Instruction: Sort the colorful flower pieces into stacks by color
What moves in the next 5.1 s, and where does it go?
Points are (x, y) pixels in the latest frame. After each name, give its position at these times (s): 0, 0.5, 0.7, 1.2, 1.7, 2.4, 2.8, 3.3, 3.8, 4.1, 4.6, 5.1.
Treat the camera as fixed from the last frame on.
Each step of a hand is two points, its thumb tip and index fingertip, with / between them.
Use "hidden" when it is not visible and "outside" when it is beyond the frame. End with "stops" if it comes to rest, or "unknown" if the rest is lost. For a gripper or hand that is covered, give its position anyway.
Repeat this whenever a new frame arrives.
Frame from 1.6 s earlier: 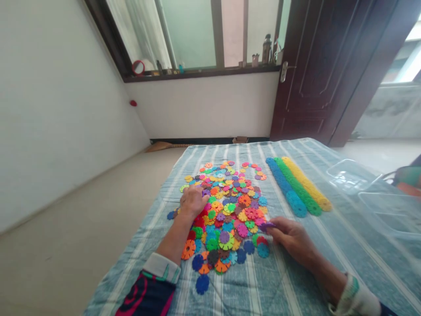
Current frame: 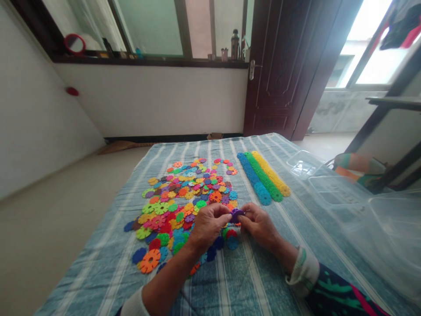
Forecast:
purple flower piece: (237, 215) (237, 215) (237, 215) (237, 219) (238, 220) (283, 197) (277, 192) (275, 191) (275, 192) (275, 192) (276, 193) hidden
purple flower piece: (237, 216) (237, 216) (236, 216) (236, 220) (236, 220) (240, 218) (239, 219) (240, 219) (240, 219) (240, 219) (241, 220) (266, 200)
left hand: (234, 216)/(232, 217) (235, 217)/(235, 217) (233, 216)/(234, 216) (235, 219)/(237, 216) (235, 221)/(240, 219) (234, 220)/(239, 217) (234, 220)/(238, 218) stops
right hand: (237, 217)/(240, 217) (237, 218)/(238, 216) (238, 217)/(237, 215) (239, 216)/(233, 213) (240, 216)/(237, 215) (283, 192)/(283, 196) (277, 193)/(274, 189) (274, 191)/(274, 184) (275, 193)/(275, 188) (275, 193)/(275, 187) (253, 212)/(252, 209) (269, 199)/(270, 202)

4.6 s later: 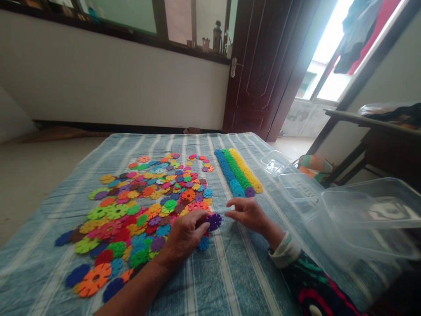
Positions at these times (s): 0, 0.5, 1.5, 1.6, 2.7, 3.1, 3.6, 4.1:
purple flower piece: (214, 221) (240, 200) (250, 193) hidden hidden hidden hidden hidden
purple flower piece: (213, 222) (211, 223) (211, 223) (211, 223) (250, 194) (250, 199) stops
left hand: (209, 224)/(213, 220) (211, 223)/(214, 221) (209, 223)/(213, 221) (210, 222)/(213, 220) (210, 223)/(211, 232) (209, 226)/(211, 235) (208, 230)/(206, 239) (135, 207)/(133, 203)
right hand: (226, 212)/(226, 209) (242, 199)/(244, 201) (251, 191)/(252, 192) (244, 196)/(245, 197) (256, 198)/(256, 201) (253, 203)/(257, 206) (251, 203)/(255, 210) (234, 215)/(237, 218)

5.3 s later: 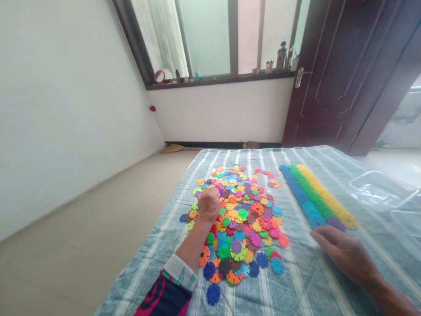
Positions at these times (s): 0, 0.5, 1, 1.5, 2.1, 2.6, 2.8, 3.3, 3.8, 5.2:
purple flower piece: hidden (281, 223) (335, 217) (335, 218) (335, 223) (337, 224) (337, 224) (335, 220) stops
left hand: (216, 191)/(219, 197) (278, 215)/(277, 226) (290, 229)/(289, 239) (291, 236)/(286, 249) (289, 244)/(290, 256) (283, 240)/(283, 234) (286, 251)/(285, 237) (252, 219)/(251, 217) (255, 208)/(253, 205) (273, 218)/(274, 225)
right hand: (312, 234)/(313, 240) (296, 236)/(295, 234) (334, 220)/(336, 227) (340, 220)/(337, 219) (335, 227)/(338, 225) (337, 221)/(343, 225) (338, 220)/(344, 223) (320, 227)/(320, 232) (317, 228)/(318, 232) (288, 227)/(286, 222)

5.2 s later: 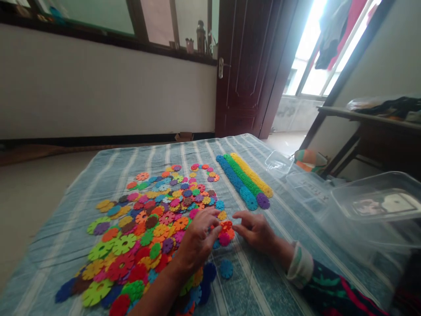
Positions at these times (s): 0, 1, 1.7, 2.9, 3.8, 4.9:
orange flower piece: (226, 226) (269, 192) (268, 190) (269, 192) (269, 192) hidden
orange flower piece: hidden hidden hidden (220, 232) (275, 189) (270, 194)
left hand: (219, 226)/(221, 232) (219, 227)/(222, 224) (218, 228)/(222, 224) (222, 236)/(221, 228) (207, 219)/(207, 216) (196, 212)/(195, 214)
right hand: (234, 226)/(231, 221) (272, 192)/(270, 191) (267, 194)/(267, 190) (236, 232)/(236, 234) (278, 189)/(276, 192) (272, 193)/(271, 194)

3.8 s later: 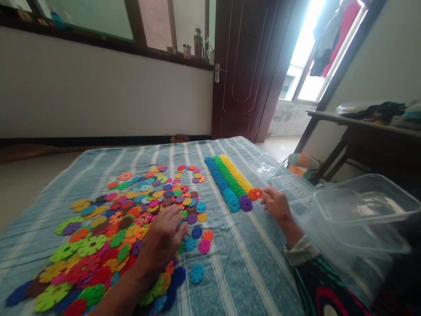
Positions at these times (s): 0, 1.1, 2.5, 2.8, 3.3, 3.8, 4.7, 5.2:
orange flower piece: (259, 193) (254, 198) (252, 199) (252, 199) hidden hidden hidden hidden
orange flower piece: hidden hidden (179, 214) (185, 221) (244, 199) (255, 196) (254, 199) (253, 201)
left hand: (184, 222)/(186, 220) (175, 216)/(174, 217) (178, 218)/(179, 220) (188, 221)/(190, 224) (206, 229)/(206, 228) (203, 230)/(204, 233) (186, 219)/(191, 214) (168, 218)/(164, 215)
right hand: (262, 193)/(260, 196) (257, 197)/(256, 198) (237, 211)/(236, 214) (223, 225)/(221, 222) (246, 201)/(246, 207) (260, 198)/(258, 201) (257, 203)/(259, 199) (256, 198)/(255, 198)

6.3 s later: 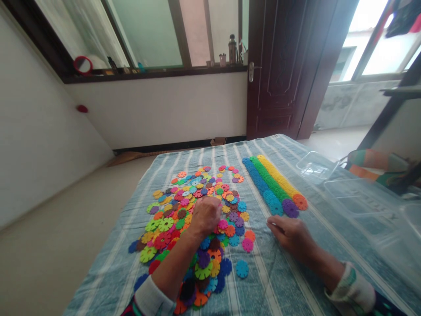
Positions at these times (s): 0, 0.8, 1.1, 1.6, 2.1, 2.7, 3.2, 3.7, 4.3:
orange flower piece: hidden hidden (237, 198) (282, 207) (303, 198) stops
orange flower piece: hidden hidden hidden hidden hidden hidden hidden (213, 191) (270, 214)
left hand: (219, 205)/(220, 210) (209, 192)/(210, 194) (234, 197)/(236, 204) (264, 216)/(265, 218) (244, 208)/(245, 211) (216, 198)/(219, 197) (219, 196)/(227, 196) (214, 196)/(215, 197) (268, 214)/(266, 218)
right hand: (269, 224)/(268, 230) (269, 223)/(269, 229) (268, 221)/(264, 220) (283, 208)/(283, 212) (306, 198)/(303, 200) (302, 203)/(301, 197) (301, 203)/(300, 196) (304, 200)/(302, 194) (277, 216)/(274, 210)

